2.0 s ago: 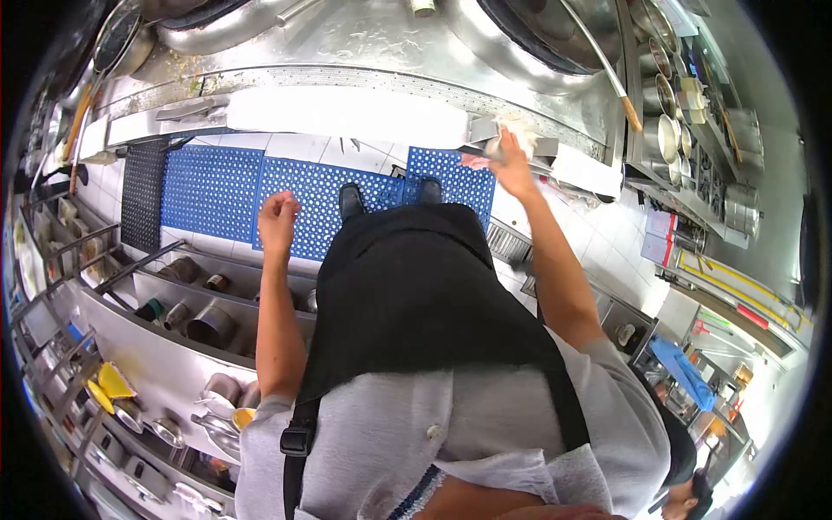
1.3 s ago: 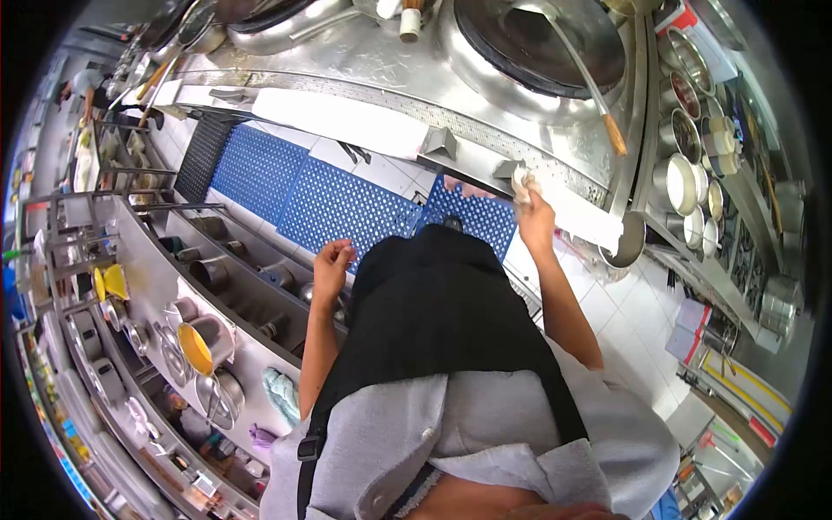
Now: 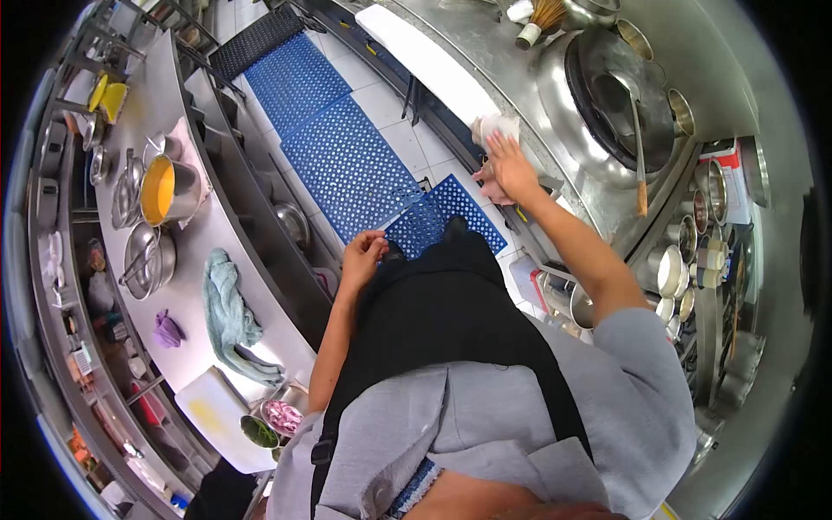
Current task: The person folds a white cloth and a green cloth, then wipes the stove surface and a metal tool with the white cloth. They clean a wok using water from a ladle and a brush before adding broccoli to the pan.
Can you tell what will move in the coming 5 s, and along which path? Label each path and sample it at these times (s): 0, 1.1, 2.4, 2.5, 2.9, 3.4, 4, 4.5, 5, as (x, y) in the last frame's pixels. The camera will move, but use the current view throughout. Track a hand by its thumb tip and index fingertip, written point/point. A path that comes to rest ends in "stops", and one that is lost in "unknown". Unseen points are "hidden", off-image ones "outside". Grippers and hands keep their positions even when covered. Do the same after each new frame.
beige stained rag: (497, 131) (505, 152) (541, 172) (544, 152) (509, 117) (530, 140) (526, 151) stops
metal ladle with wooden handle: (637, 136) (637, 136) (637, 136) (637, 136) (637, 136) (637, 136) (637, 136) (639, 125) (640, 20)
left hand: (380, 238)/(383, 234) (401, 206)/(405, 204) (397, 182)/(401, 182) (399, 172)/(402, 172) (384, 149)/(382, 152) (393, 37)/(391, 22) (415, 14)/outside outside outside
right hand: (494, 168)/(492, 153) (507, 175)/(509, 151) (537, 184)/(544, 176) (536, 164)/(545, 152) (524, 126)/(525, 118) (530, 149)/(533, 139) (528, 159)/(555, 144) (640, 183)/(649, 181) (629, 36)/(635, 35)

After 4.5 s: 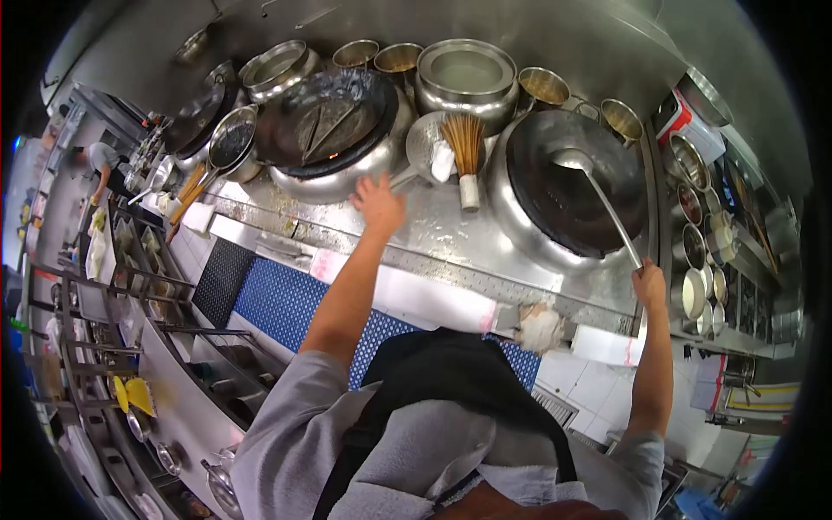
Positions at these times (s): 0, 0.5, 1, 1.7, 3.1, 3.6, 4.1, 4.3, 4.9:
metal ladle with wooden handle: (611, 213) (552, 94) (496, 111) (502, 99) (606, 228) stops
small white cloth: (442, 160) (442, 160) (445, 157) (441, 149) (468, 186) (476, 236) (459, 248) (466, 224) (482, 233)
left hand: (397, 198)/(386, 173) (401, 206)/(398, 182) (449, 172)/(435, 156) (434, 129)/(423, 139) (461, 154)/(461, 160) (456, 238)/(478, 211) (462, 244)/(462, 235) (463, 230)/(461, 208) (468, 238)/(465, 233)
right hand: (638, 274)/(643, 263) (562, 138)/(564, 124) (511, 128)/(504, 127) (510, 140)/(518, 124) (526, 233)/(543, 195) (457, 234)/(455, 236) (466, 234)/(462, 219) (470, 236)/(467, 219) (474, 242)/(475, 228)

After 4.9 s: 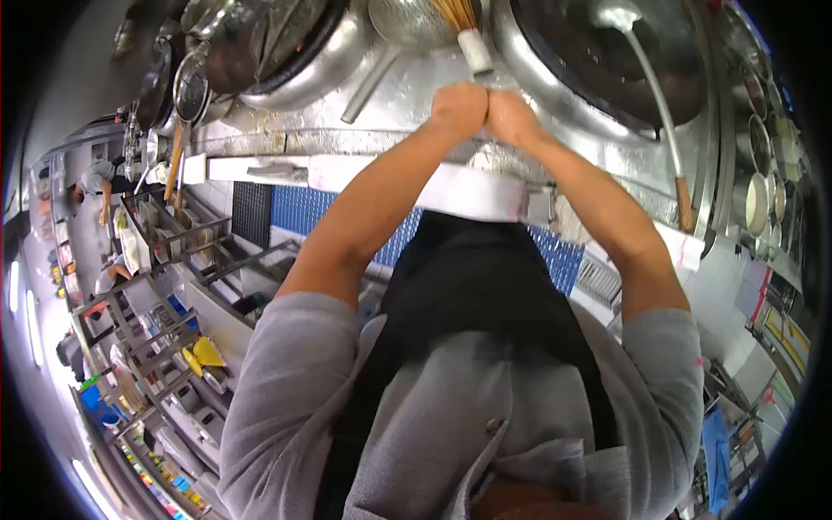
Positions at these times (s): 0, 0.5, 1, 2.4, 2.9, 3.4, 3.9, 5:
small white cloth: (491, 100) (526, 126) hidden (539, 465) stops
green cloth: hidden hidden hidden (440, 443) (440, 443) (457, 434) (459, 442) (477, 412)
left hand: (476, 111)/(471, 104) (481, 153)/(508, 108) (447, 111)/(443, 102) (518, 324)/(537, 323) (528, 419)/(534, 416) (467, 475)/(465, 469) (460, 478)/(461, 480) (477, 450)/(476, 445)
right hand: (484, 115)/(483, 96) (500, 126)/(492, 118) (458, 122)/(463, 113) (521, 377)/(533, 369) (430, 466)/(425, 469) (453, 472)/(451, 474) (445, 477)/(440, 475) (472, 445)/(467, 447)

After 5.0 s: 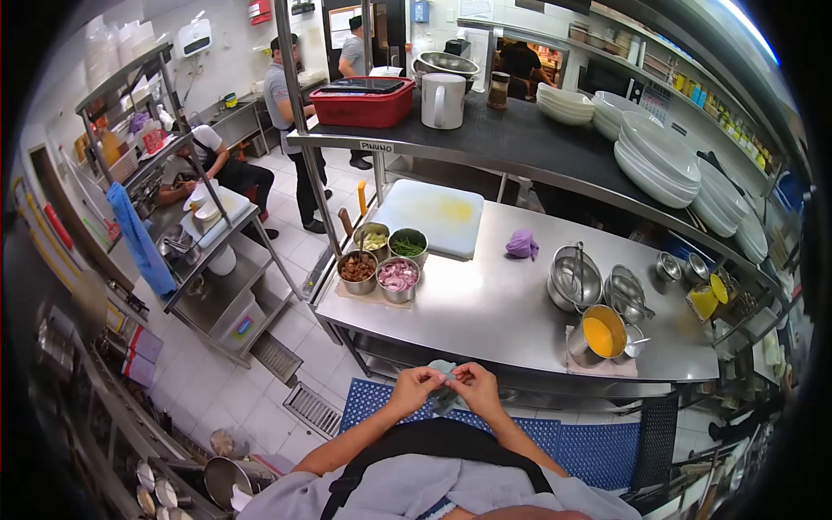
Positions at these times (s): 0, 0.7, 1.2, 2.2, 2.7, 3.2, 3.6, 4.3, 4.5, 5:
green cloth: (443, 387) (331, 358) (259, 327) (240, 296) (269, 317) (317, 348) (356, 353) (487, 250) (493, 247) (486, 315)
left hand: (441, 376)/(443, 378) (263, 352)/(270, 351) (210, 322)/(214, 325) (211, 289)/(214, 295) (239, 303)/(240, 311) (276, 302)/(275, 306) (310, 296)/(311, 292) (438, 189)/(439, 189) (434, 233)/(430, 235) (400, 342)/(392, 345)
right hand: (448, 381)/(454, 374) (383, 331)/(384, 333) (288, 306)/(285, 308) (266, 300)/(268, 306) (299, 340)/(301, 343) (374, 377)/(379, 370) (431, 419)/(442, 416) (581, 293)/(587, 284) (575, 313)/(577, 307) (532, 387)/(530, 382)

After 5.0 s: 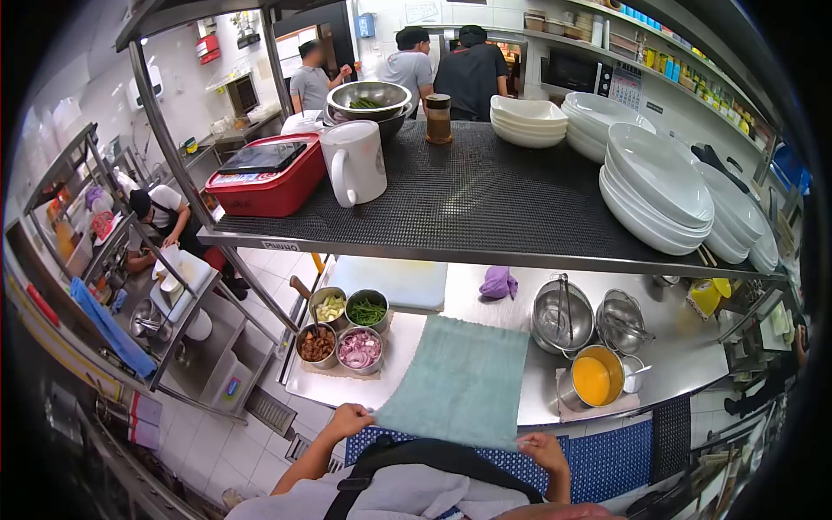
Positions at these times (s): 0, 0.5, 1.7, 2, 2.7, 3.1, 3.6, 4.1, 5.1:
green cloth: (462, 381) (464, 381) (460, 383) (468, 364) (468, 334) (451, 373) (457, 365) stops
left hand: (372, 419)/(366, 421) (415, 379)/(413, 374) (432, 334)/(434, 331) (410, 310)/(412, 305) (385, 290)/(382, 279) (394, 294)/(399, 275) (380, 381)/(379, 373) (405, 339)/(406, 325) (433, 348)/(437, 340)
right hand: (520, 449)/(518, 443) (527, 396)/(530, 388) (519, 355)/(524, 348) (557, 342)/(556, 330) (585, 329)/(588, 319) (568, 336)/(570, 326) (541, 413)/(541, 408) (526, 356)/(533, 345) (506, 362)/(509, 340)

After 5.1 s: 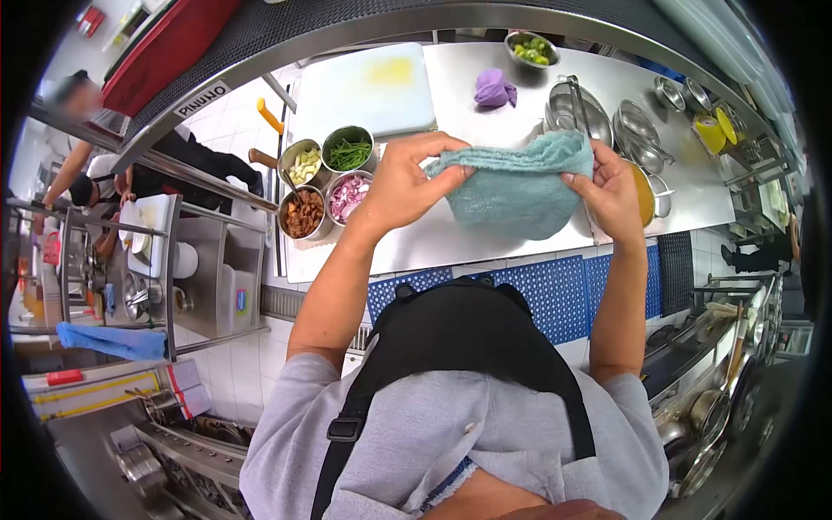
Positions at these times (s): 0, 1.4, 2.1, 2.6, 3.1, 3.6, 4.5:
green cloth: (512, 185) (464, 201) (464, 198) (463, 189) (466, 182) (467, 183) (400, 455)
left hand: (465, 170)/(468, 158) (447, 249)/(444, 234) (437, 226)/(440, 219) (438, 211)/(435, 202) (445, 210)/(438, 193) (444, 163)/(427, 171) (421, 468)/(426, 458)
right hand: (563, 177)/(559, 147) (497, 249)/(499, 237) (502, 229)/(503, 217) (499, 215)/(501, 201) (496, 207)/(495, 190) (495, 167)/(503, 175) (396, 468)/(389, 460)

